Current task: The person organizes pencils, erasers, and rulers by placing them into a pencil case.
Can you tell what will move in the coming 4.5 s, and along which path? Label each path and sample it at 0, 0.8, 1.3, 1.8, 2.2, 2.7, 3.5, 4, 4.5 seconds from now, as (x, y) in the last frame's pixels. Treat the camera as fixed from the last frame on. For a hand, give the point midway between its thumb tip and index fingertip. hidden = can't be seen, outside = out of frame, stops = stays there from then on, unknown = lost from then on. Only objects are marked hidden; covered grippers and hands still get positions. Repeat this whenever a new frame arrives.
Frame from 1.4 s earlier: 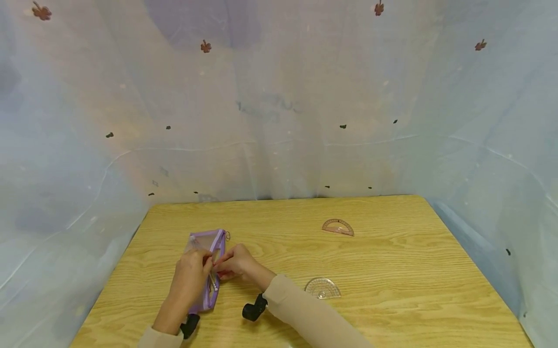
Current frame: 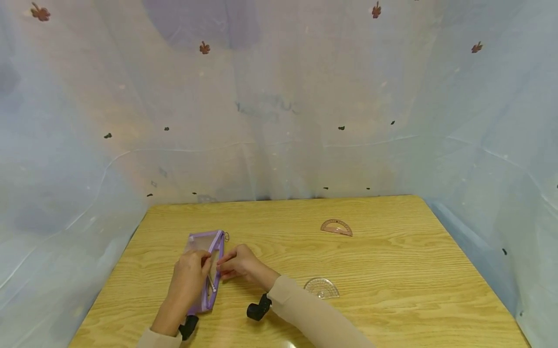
right hand: (212, 269) (223, 265) (229, 266) (233, 266) (236, 267) (247, 270) (265, 271) (278, 271) (291, 270)

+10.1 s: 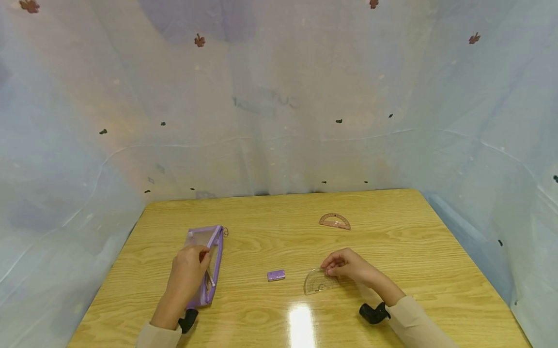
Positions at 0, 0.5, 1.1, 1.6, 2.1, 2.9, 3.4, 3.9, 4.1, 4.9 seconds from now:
clear plastic protractor: (320, 281) (321, 281) (320, 279) (315, 274) (310, 266) (305, 257) (303, 253) (298, 249) (296, 249) (289, 246)
right hand: (322, 271) (324, 271) (323, 267) (321, 262) (317, 255) (313, 250) (310, 246) (305, 243) (304, 242) (296, 240)

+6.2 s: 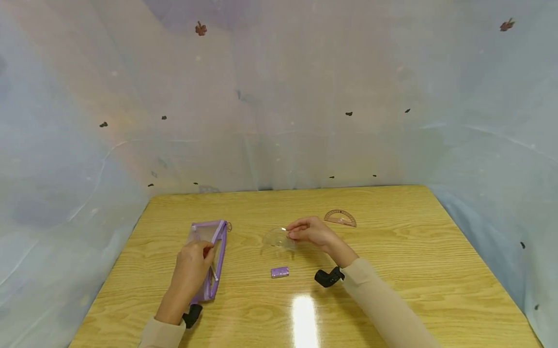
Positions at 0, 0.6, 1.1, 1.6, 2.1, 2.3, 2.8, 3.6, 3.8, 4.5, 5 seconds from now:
clear plastic protractor: (279, 240) (270, 239) (263, 237) (256, 237) (251, 239) (248, 241) (243, 241) (233, 240) (231, 240) (225, 240) (222, 241)
right hand: (285, 233) (276, 231) (269, 231) (263, 231) (257, 233) (254, 235) (247, 235) (237, 235) (235, 235) (228, 235) (225, 236)

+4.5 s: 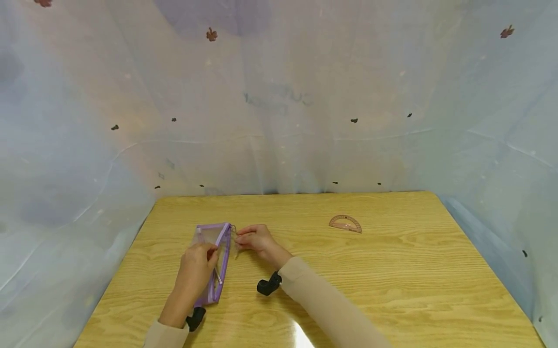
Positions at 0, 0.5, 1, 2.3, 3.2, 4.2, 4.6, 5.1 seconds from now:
right hand: (233, 238) (229, 239) (229, 240) (225, 243) (222, 243) (227, 239) (232, 235) (240, 233)

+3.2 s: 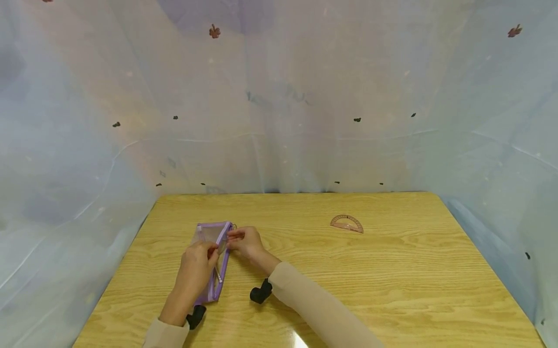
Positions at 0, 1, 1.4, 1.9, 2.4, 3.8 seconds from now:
right hand: (223, 242) (228, 238) (233, 234) (241, 232) (248, 232) (278, 233)

